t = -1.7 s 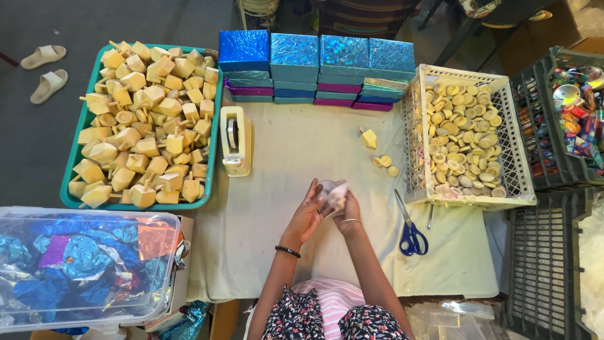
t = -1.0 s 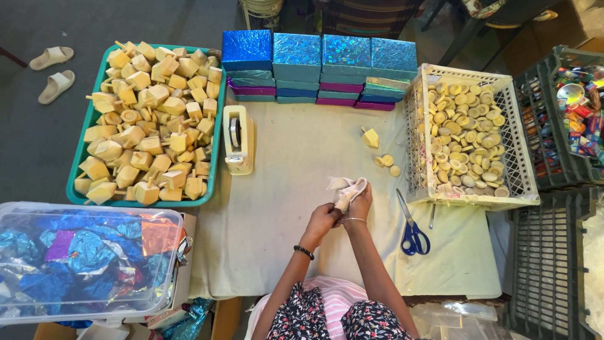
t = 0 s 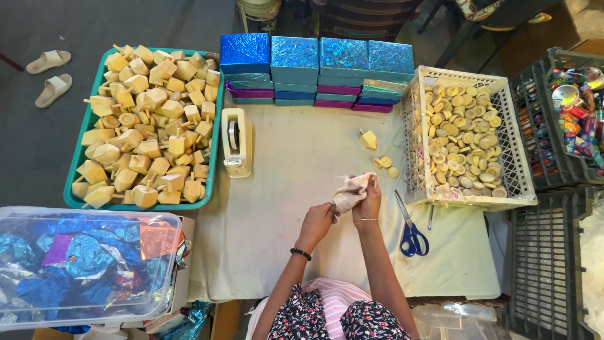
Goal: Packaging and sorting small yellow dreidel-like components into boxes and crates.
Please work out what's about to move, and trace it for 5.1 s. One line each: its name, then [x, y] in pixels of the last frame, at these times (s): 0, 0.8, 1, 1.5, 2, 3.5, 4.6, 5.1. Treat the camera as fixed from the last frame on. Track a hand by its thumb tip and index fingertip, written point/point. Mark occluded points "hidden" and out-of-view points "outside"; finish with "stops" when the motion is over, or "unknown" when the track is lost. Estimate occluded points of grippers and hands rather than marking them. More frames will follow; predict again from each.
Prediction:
pale pink cloth: [351, 191] [329, 197] [340, 190] [330, 191] [328, 183] [330, 193] [342, 218] [337, 220]
wooden dreidel: [336, 205] hidden hidden hidden hidden [317, 189] [272, 156] [266, 156]
left hand: [334, 208]/[336, 215] [328, 212]/[331, 208] [333, 208]/[338, 205] [331, 207]/[334, 205] [334, 203]/[340, 208] [325, 203]/[318, 178] [270, 158]/[270, 160] [284, 161]/[269, 161]
right hand: [375, 177]/[363, 177] [341, 183]/[343, 193] [358, 178]/[353, 182] [345, 180]/[348, 191] [335, 175]/[340, 173] [333, 191]/[329, 189] [346, 213]/[348, 209] [343, 213]/[345, 210]

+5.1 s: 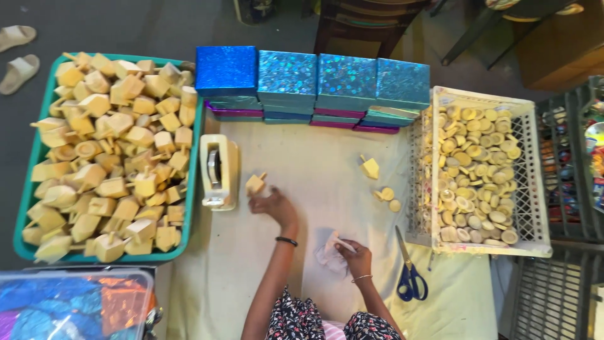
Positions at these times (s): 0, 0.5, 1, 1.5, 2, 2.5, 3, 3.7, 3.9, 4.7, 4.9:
pale pink cloth: [331, 253] [336, 246] [339, 253] [354, 235] [357, 220] [320, 253] [318, 256] [308, 253] [322, 237] [325, 238] [328, 231]
wooden dreidel: [370, 168] [370, 168] [370, 163] [318, 200] [331, 251] hidden hidden [327, 253] hidden hidden hidden
left hand: [274, 188]/[258, 187] [352, 170]/[358, 159] [361, 171]/[357, 167] [315, 211]/[319, 215] [318, 249]/[319, 240] [308, 258]/[309, 247] [303, 252]/[304, 245] [315, 252]/[321, 255] [307, 245]/[313, 251] [308, 247]/[311, 241] [311, 250]/[313, 242]
right hand: [338, 246]/[341, 241] [336, 246]/[337, 242] [336, 248]/[337, 242] [374, 232]/[357, 226] [398, 238]/[367, 217] [344, 229]/[329, 220] [340, 237]/[345, 233] [349, 242]/[349, 227] [341, 249]/[342, 239] [314, 252]/[324, 236] [308, 248]/[313, 244]

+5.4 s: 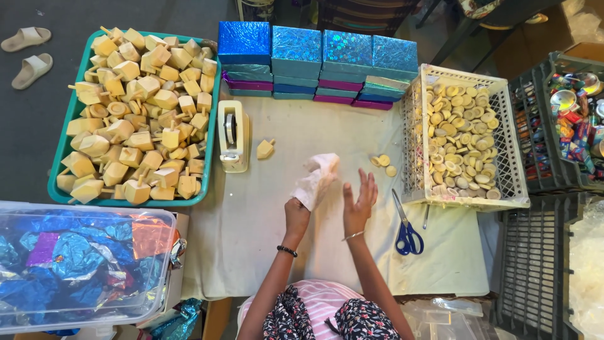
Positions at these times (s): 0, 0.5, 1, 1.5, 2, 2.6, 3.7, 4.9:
pale pink cloth: [317, 179] [320, 190] [325, 204] [331, 195] [328, 195] [324, 192] [314, 230] [309, 219]
left hand: [308, 201]/[310, 203] [314, 203]/[314, 203] [319, 209]/[325, 209] [326, 207]/[332, 207] [329, 212]/[327, 216] [323, 212]/[323, 214] [303, 219]/[296, 212] [304, 200]/[301, 186]
right hand: [342, 188]/[351, 174] [341, 171]/[337, 172] [319, 195]/[321, 191] [323, 192]/[327, 175] [327, 188]/[327, 182] [348, 180]/[333, 177] [311, 212]/[308, 210] [311, 208]/[307, 207]

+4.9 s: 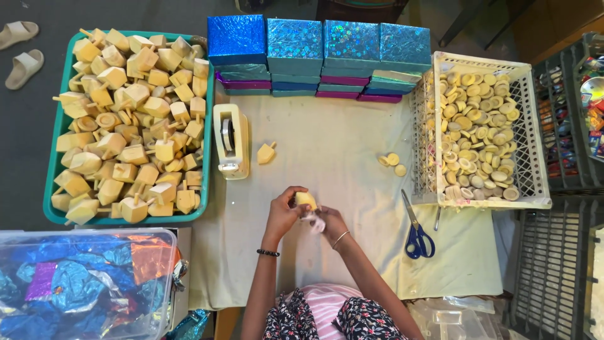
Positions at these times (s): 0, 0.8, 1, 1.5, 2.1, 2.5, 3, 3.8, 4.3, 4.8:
pale pink cloth: [314, 222] [367, 204] [361, 202] [344, 195] [334, 186] [338, 187] [333, 205] [338, 202] [367, 199] [371, 179]
wooden dreidel: [305, 200] [283, 164] [278, 156] stops
small wooden disc: [384, 161] [384, 161] [383, 159] [339, 185] [332, 196] [335, 200] [336, 197] [263, 151] [267, 146] [267, 146]
left hand: [309, 206]/[306, 192] [282, 161]/[282, 143] [310, 169]/[308, 153] [335, 188]/[334, 181] [331, 198]/[327, 190] [333, 200]/[329, 190] [332, 199]/[329, 192] [262, 153]/[259, 153] [256, 160]/[255, 159] [287, 184]/[290, 181]
right hand: [317, 210]/[313, 209] [370, 183]/[375, 190] [381, 164]/[390, 157] [344, 185]/[343, 182] [333, 196]/[331, 184] [339, 194]/[339, 185] [339, 194]/[336, 189] [352, 196]/[351, 192] [382, 184]/[392, 177] [382, 161]/[391, 151]

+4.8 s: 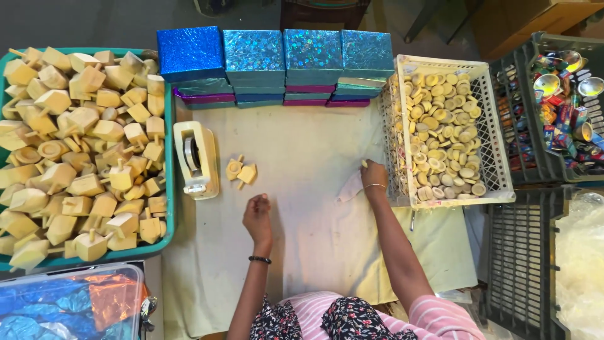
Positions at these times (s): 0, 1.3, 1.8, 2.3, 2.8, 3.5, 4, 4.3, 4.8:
pale pink cloth: [350, 187] [314, 207] [313, 207] [311, 221] [310, 221] [351, 217] [361, 194] [343, 224] [330, 222]
small wooden disc: [364, 163] [313, 221] [309, 224] [306, 223] [307, 221] [255, 176] stops
small wooden disc: [379, 177] [379, 177] [379, 177] [379, 177] [379, 177] [379, 177] [376, 173] [325, 204] [311, 223]
left hand: [263, 201]/[266, 197] [317, 218]/[311, 215] [311, 221]/[305, 208] [307, 222]/[301, 210] [306, 219]/[301, 211] [252, 175]/[251, 176] [261, 189]/[261, 188] [313, 206]/[314, 195] [309, 218]/[307, 212]
right hand: [360, 168]/[367, 157] [318, 214]/[315, 203] [317, 213]/[317, 202] [315, 211]/[310, 204] [314, 213]/[314, 203] [361, 193]/[368, 193] [369, 174]/[381, 168] [338, 198]/[328, 196] [326, 208]/[326, 203]

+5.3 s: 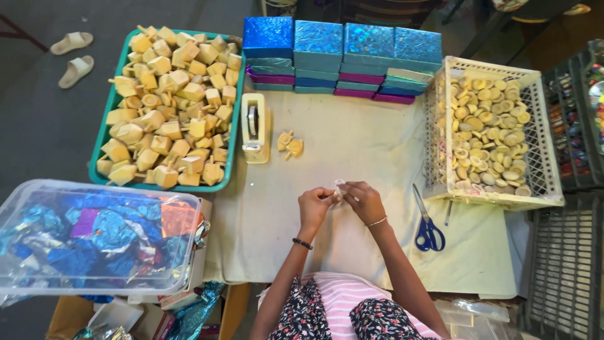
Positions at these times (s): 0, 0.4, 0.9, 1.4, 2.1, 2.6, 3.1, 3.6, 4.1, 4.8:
small wooden disc: [338, 195] [342, 188] [341, 184] [337, 181] [338, 183] [336, 181] [337, 185] [339, 186] [340, 185] [344, 186]
left hand: [339, 196]/[334, 193] [342, 190]/[338, 188] [335, 188]/[336, 182] [332, 187]/[332, 181] [335, 187]/[333, 180] [334, 187]/[332, 180] [336, 188]/[334, 181] [336, 190]/[334, 181] [337, 190]/[335, 182] [341, 193]/[338, 184]
right hand: [341, 196]/[338, 186] [347, 190]/[344, 184] [346, 187]/[342, 185] [345, 184]/[347, 175] [344, 186]/[345, 177] [345, 183]/[346, 174] [345, 186]/[344, 182] [344, 189]/[342, 187] [344, 188]/[341, 188] [349, 189]/[345, 188]

